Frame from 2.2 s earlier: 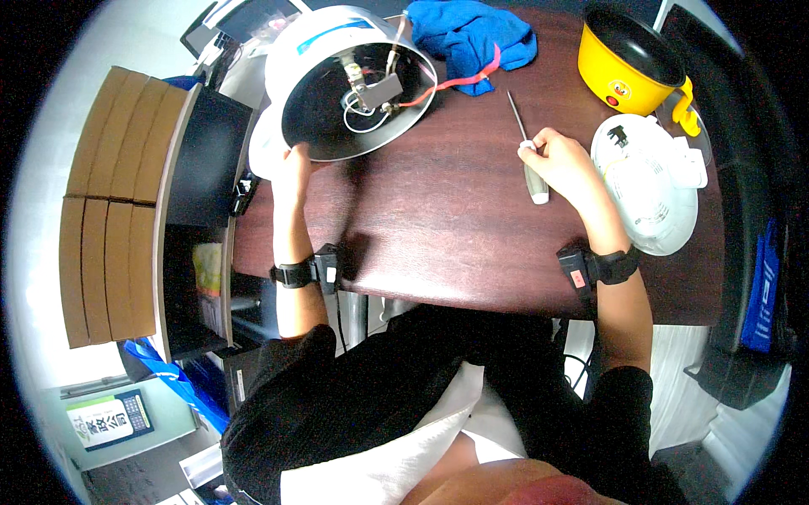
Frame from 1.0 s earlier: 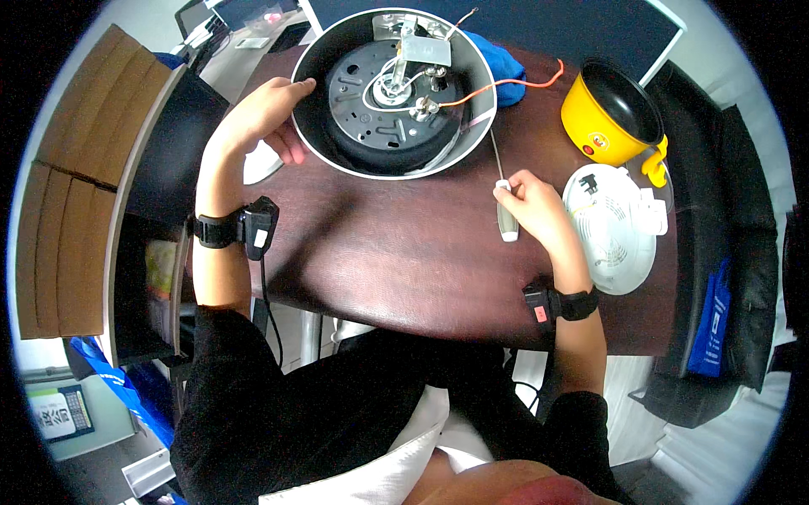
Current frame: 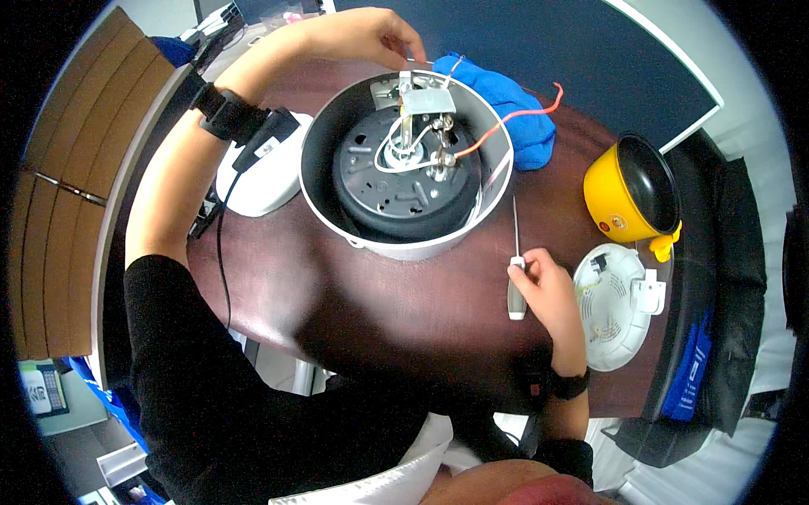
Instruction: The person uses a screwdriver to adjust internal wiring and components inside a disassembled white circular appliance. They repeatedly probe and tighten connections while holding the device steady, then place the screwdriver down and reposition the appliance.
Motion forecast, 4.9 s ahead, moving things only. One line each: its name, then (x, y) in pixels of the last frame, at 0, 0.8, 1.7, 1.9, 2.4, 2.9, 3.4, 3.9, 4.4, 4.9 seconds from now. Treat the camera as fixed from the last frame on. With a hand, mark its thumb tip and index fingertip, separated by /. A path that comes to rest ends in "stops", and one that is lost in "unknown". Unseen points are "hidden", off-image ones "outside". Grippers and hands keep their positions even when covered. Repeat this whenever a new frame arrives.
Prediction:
white rice cooker body: (406, 164) (415, 165) (416, 168) (421, 162) (416, 174) (398, 196) (357, 252) (370, 292) (357, 278) (351, 288)
grey-handled screwdriver: (517, 261) (521, 279) (520, 280) (522, 280) (523, 282) (549, 293) (576, 304) (644, 370) (606, 325) (621, 317)
left hand: (408, 71)/(415, 67) (433, 92)/(433, 88) (436, 83)/(418, 80) (442, 82)/(425, 82) (415, 91)/(411, 95) (402, 91)/(410, 104) (366, 184)/(401, 142) (383, 237)/(438, 190) (380, 217)/(436, 168) (366, 241)/(440, 184)
right hand: (510, 270)/(525, 264) (514, 284)/(528, 274) (514, 285)/(529, 275) (516, 286)/(530, 276) (518, 287)/(532, 277) (515, 298)/(534, 275) (577, 331)/(576, 324) (627, 398)/(649, 368) (601, 360)/(622, 328) (611, 342)/(633, 311)

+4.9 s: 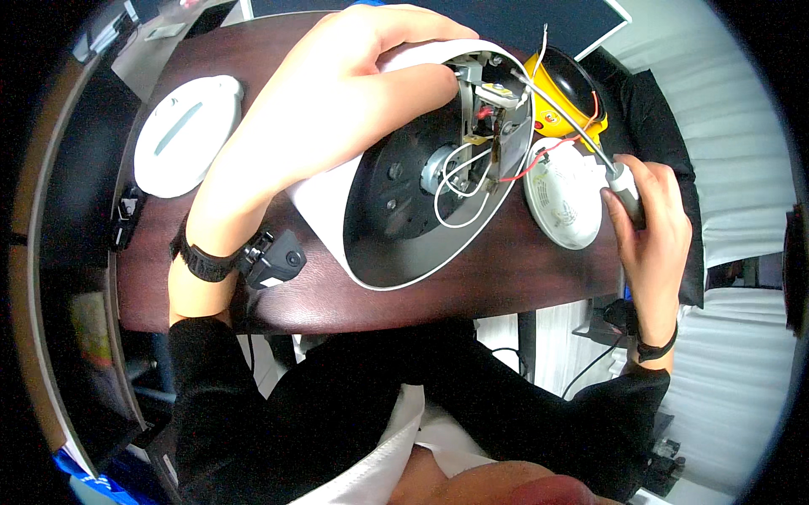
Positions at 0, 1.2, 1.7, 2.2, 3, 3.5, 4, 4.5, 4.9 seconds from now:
white rice cooker body: (411, 164) (414, 163) (424, 161) (414, 163) (410, 170) (415, 162) (427, 165) stops
grey-handled screwdriver: (613, 170) (626, 139) (639, 118) (605, 155) (595, 157) (587, 164) (629, 141) (595, 168) (592, 189)
left hand: (455, 88)/(499, 49) (455, 97)/(496, 47) (454, 138)/(508, 48) (416, 121)/(490, 55) (418, 175)/(483, 42) (383, 122)/(454, 41) (437, 134)/(476, 47) (421, 152)/(463, 45) (420, 158)/(463, 45)
right hand: (610, 195)/(622, 161) (631, 164)/(635, 120) (651, 137)/(646, 92) (598, 172)/(596, 166) (587, 157)/(583, 193) (592, 167)/(570, 193) (627, 161)/(638, 119) (587, 188)/(585, 184) (580, 198)/(580, 196)

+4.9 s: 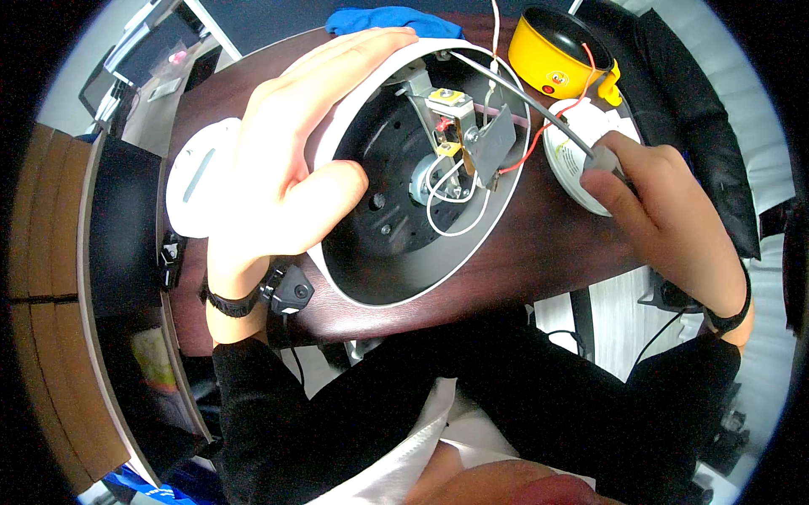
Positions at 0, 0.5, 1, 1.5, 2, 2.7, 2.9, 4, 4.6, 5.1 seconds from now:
white rice cooker body: (415, 170) (414, 171) (393, 158) (323, 118) (309, 127) (331, 101) stops
grey-handled screwdriver: (592, 154) (570, 164) (589, 201) (531, 196) (515, 209) stops
white vented round base cover: (587, 154) (587, 154) (587, 154) (587, 154) (587, 154) (587, 154) (588, 157) (565, 158) (557, 157) (553, 157)
small white plastic tab piece: (622, 134) (622, 134) (622, 134) (622, 134) (622, 134) (622, 134) (622, 134) (594, 127) (604, 125) (603, 124)
left hand: (359, 181)/(396, 38) (368, 174)/(390, 39) (329, 121)/(367, 28) (241, 67)/(268, 45) (227, 91)/(235, 65) (330, 192)/(311, 138) (298, 162)/(292, 117) (534, 190)/(539, 166) (560, 193)/(567, 185) (570, 194)/(569, 188)
right hand: (584, 167)/(590, 162) (564, 164)/(572, 222) (581, 209)/(581, 230) (536, 213)/(546, 206) (607, 200)/(608, 196) (623, 198)/(620, 219) (616, 194)/(616, 216) (602, 117)/(594, 120) (612, 115)/(603, 119) (611, 114)/(602, 117)

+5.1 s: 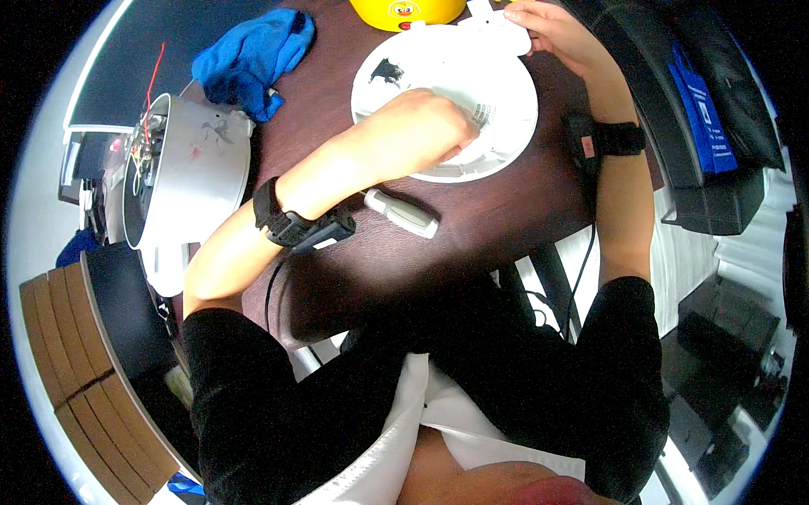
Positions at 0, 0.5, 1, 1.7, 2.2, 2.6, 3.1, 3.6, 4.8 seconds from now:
white rice cooker body: (190, 170) (190, 170) (190, 170) (184, 181) (184, 198) (190, 192) (174, 215) (176, 215) (199, 193)
small white plastic tab piece: (503, 33) (500, 31) (504, 41) (509, 40) (508, 44) (515, 48) (552, 37) (543, 54) (553, 52)
left hand: (456, 148)/(454, 141) (431, 138)/(437, 125) (376, 139)/(371, 114) (165, 182)/(154, 220) (99, 189)/(107, 193) (102, 192)/(106, 180) (160, 259)/(108, 235) (143, 277)/(107, 245) (136, 231)/(130, 209)
right hand: (504, 16)/(496, 25) (511, 15)/(499, 17) (517, 21)/(508, 25) (511, 17)/(503, 21) (509, 16)/(503, 22) (513, 22)/(507, 26) (553, 8)/(545, 16) (543, 32)/(551, 51) (554, 31)/(559, 53)

